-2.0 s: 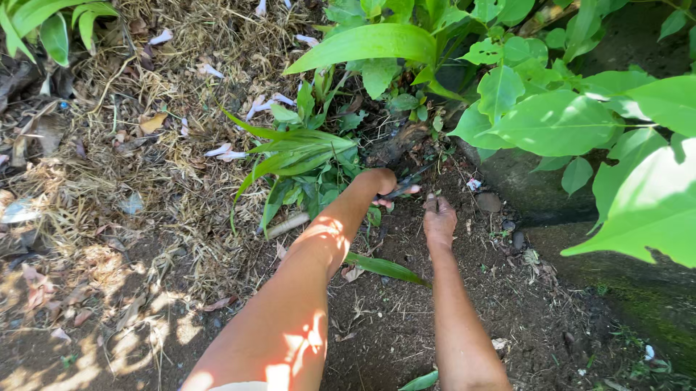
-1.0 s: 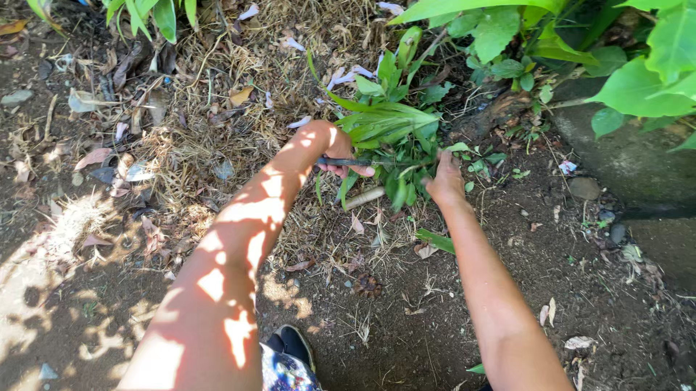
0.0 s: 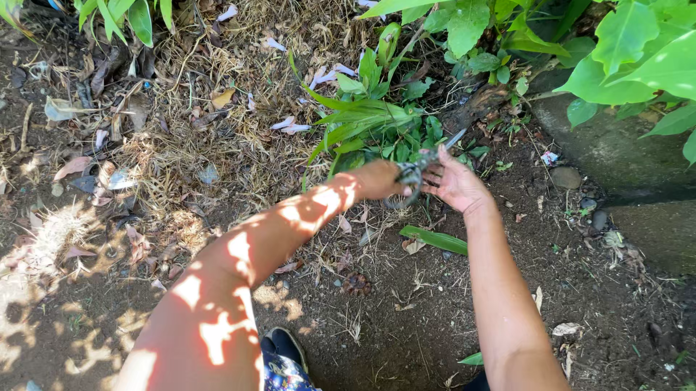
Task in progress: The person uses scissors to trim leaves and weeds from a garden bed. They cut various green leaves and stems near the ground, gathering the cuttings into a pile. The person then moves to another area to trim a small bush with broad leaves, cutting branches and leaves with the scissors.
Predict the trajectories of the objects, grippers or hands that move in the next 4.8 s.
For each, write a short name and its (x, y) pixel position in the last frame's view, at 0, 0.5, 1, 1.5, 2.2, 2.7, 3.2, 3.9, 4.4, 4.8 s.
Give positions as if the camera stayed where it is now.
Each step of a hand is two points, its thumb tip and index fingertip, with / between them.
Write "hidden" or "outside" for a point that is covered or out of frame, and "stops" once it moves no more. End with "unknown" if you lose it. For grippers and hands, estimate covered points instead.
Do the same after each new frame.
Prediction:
metal scissors with grey handles: (426, 163) (444, 188) (445, 190) (435, 183) (435, 183) (435, 183) (435, 183) (435, 183) (435, 183) (442, 181)
wooden-handled garden knife: hidden hidden hidden (362, 141) (363, 120) (364, 106) (329, 79) (406, 112) (348, 88) (362, 131)
bunch of cut green leaves and weeds: (375, 133) (383, 139) (370, 125) (348, 105) (305, 77) (258, 84) stops
left hand: (412, 191)/(395, 191) (367, 193)/(367, 175) (339, 138)/(332, 131) (347, 128)/(329, 129) (288, 90)/(280, 87) (339, 136)/(342, 116) (322, 108)/(318, 104) (393, 133)/(388, 107) (327, 105)/(329, 87) (348, 161)/(349, 137)
right hand: (437, 154)/(427, 157) (453, 172)/(450, 171) (455, 175)/(455, 174) (407, 182)/(407, 162) (401, 140)/(406, 138) (410, 139)/(435, 110) (406, 140)/(428, 112) (411, 136)/(432, 113) (457, 155)/(461, 156) (444, 175)/(455, 176)

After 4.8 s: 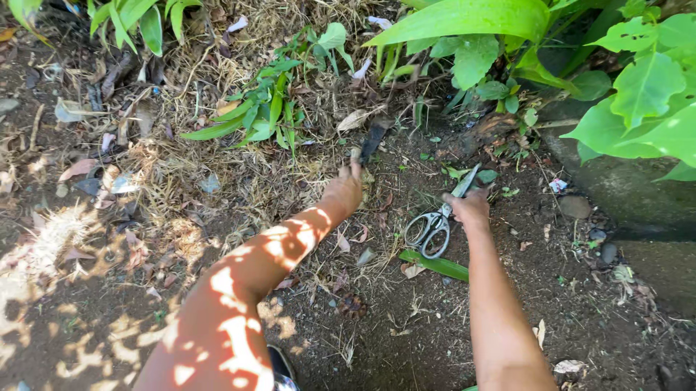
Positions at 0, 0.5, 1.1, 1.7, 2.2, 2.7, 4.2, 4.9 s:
metal scissors with grey handles: (444, 211) (428, 206) (380, 172) (326, 148) (343, 148) (351, 135) (403, 148) (403, 133)
pale green leafy sprig: hidden hidden hidden hidden (482, 69) (482, 69) (450, 207) (464, 156)
left hand: (349, 183)/(351, 158) (418, 228)/(399, 230) (385, 202)/(376, 202) (345, 141)/(364, 187) (367, 150)/(377, 198) (377, 133)/(386, 186) (418, 160)/(390, 161) (437, 131)/(414, 162)
right hand: (447, 199)/(459, 200) (441, 192)/(443, 195) (412, 161)/(402, 161) (405, 101)/(399, 103) (458, 114)/(457, 104) (422, 158)/(419, 165) (454, 165)/(449, 157) (474, 99)/(486, 88)

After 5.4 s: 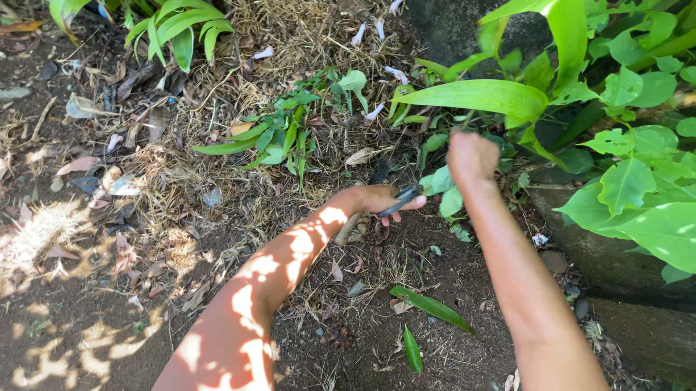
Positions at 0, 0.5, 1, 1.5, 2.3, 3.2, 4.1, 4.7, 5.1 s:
metal scissors with grey handles: (405, 199) (415, 200) (425, 202) (379, 183) (447, 179) (465, 189) (464, 201) (485, 161) (450, 158)
pale green leafy sprig: (444, 189) (449, 185) (446, 183) (392, 167) (342, 164) stops
left hand: (422, 203)/(396, 217) (431, 199)/(421, 208) (445, 197)/(428, 207) (393, 175)/(390, 181) (431, 147)/(462, 222) (464, 152)/(498, 215) (452, 164)/(482, 231) (463, 125)/(520, 184) (458, 147)/(459, 154)
right hand: (462, 144)/(459, 143) (457, 137)/(459, 141) (459, 139)/(462, 141) (419, 123)/(423, 121) (541, 124)/(545, 120) (499, 135)/(512, 123) (528, 110)/(538, 99) (521, 112)/(529, 105) (530, 103)/(529, 101)

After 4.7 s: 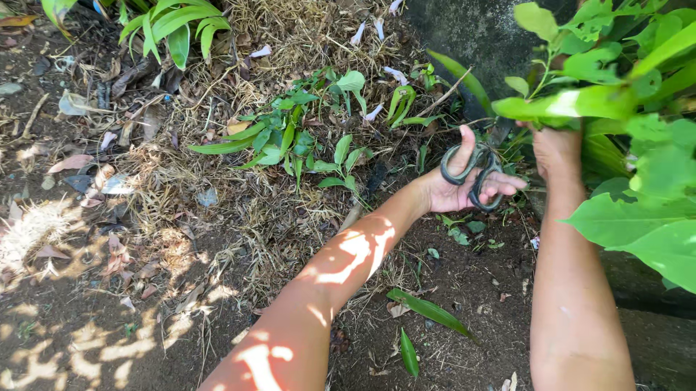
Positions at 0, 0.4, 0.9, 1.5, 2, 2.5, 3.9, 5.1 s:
metal scissors with grey handles: (484, 163) (448, 160) (352, 130) (426, 175) (432, 178) (432, 174) (416, 181) (411, 183)
handful of broad green leaves and stems: hidden hidden hidden hidden hidden hidden (479, 110) (460, 135)
long green blade leaf: (560, 104) (560, 104) (560, 104) (560, 104) (560, 104) hidden (460, 122) (407, 140)
left hand: (461, 126)/(518, 186) (456, 148)/(457, 155) (361, 149)/(334, 171) (439, 195)/(397, 200) (441, 200)/(399, 205) (437, 197)/(404, 209) (334, 258)/(348, 195) (422, 194)/(415, 208)
right hand: (520, 114)/(528, 106) (530, 104)/(529, 102) (325, 175)/(331, 172) (514, 149)/(540, 120) (499, 145)/(506, 146) (576, 91)/(576, 87) (498, 127)/(515, 105) (502, 112)/(480, 116)

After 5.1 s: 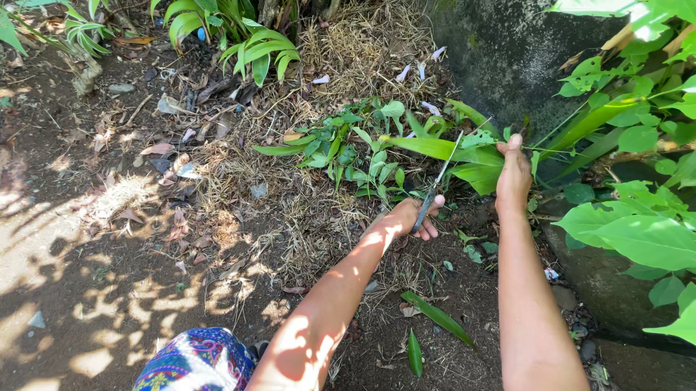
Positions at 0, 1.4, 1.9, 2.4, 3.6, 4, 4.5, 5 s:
metal scissors with grey handles: (435, 190) (428, 191) (423, 190) (506, 212) (381, 160) (386, 210) (385, 161) (409, 206)
handful of broad green leaves and stems: (481, 157) (479, 159) (477, 157) (473, 163) (398, 198) hidden hidden hidden
long green blade leaf: (435, 148) (425, 162) (429, 182) stops
left hand: (443, 198)/(436, 214) (439, 199)/(439, 220) (435, 191)/(442, 222) (522, 199)/(528, 264) (398, 164)/(381, 191) (411, 204)/(394, 233) (403, 182)/(381, 202) (409, 221)/(387, 222)
right hand: (517, 141)/(500, 145) (507, 149)/(498, 150) (506, 148)/(498, 149) (494, 154)/(496, 168) (403, 205)/(407, 193) (502, 193)/(505, 172) (498, 198)/(491, 193) (417, 211)/(427, 205)

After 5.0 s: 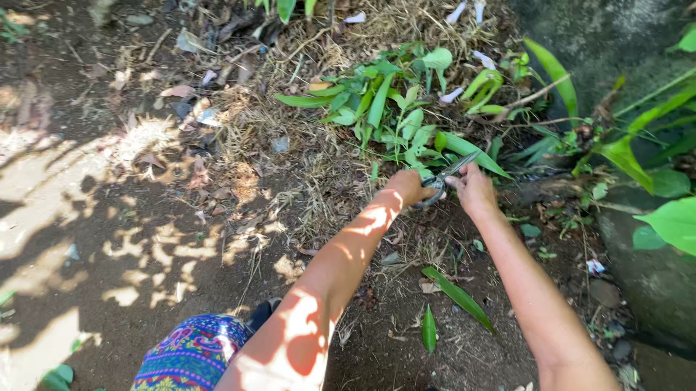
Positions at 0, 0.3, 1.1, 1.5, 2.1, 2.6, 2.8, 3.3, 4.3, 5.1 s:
metal scissors with grey handles: (444, 177) (437, 167) (475, 194) (476, 212) (459, 226) stops
wooden-handled garden knife: hidden hidden (420, 148) (469, 181) (420, 155) (379, 133) (368, 130) (341, 176) (333, 176) (335, 192)
bunch of cut green leaves and weeds: (359, 98) (359, 98) (359, 98) (359, 98) (362, 105) (363, 99) (344, 102) (330, 109) stops
pale green leafy sprig: (411, 136) (411, 136) (417, 123) (414, 136) (383, 114) (368, 108) hidden hidden hidden hidden
long green blade leaf: (476, 154) (476, 154) (488, 155) (496, 155) (450, 134) (391, 107) (359, 93) (353, 146) (353, 146) (377, 157)
clump of dry grass and debris: hidden hidden hidden hidden hidden hidden (378, 187) (378, 187) (351, 204) (364, 182)
left hand: (440, 192)/(414, 191) (437, 185)/(422, 186) (419, 149)/(412, 153) (453, 192)/(448, 187) (405, 159)/(411, 154) (368, 147)/(369, 146) (345, 134)/(352, 138) (318, 189)/(321, 185) (322, 189)/(323, 180) (321, 201)/(328, 200)
right hand: (450, 182)/(463, 176) (454, 152)/(442, 155) (469, 181)/(467, 182) (477, 199)/(477, 200) (488, 172)/(495, 174) (447, 180)/(465, 146) (432, 181)/(428, 169) (405, 188)/(415, 152) (358, 227)/(352, 178) (390, 174)/(392, 147)

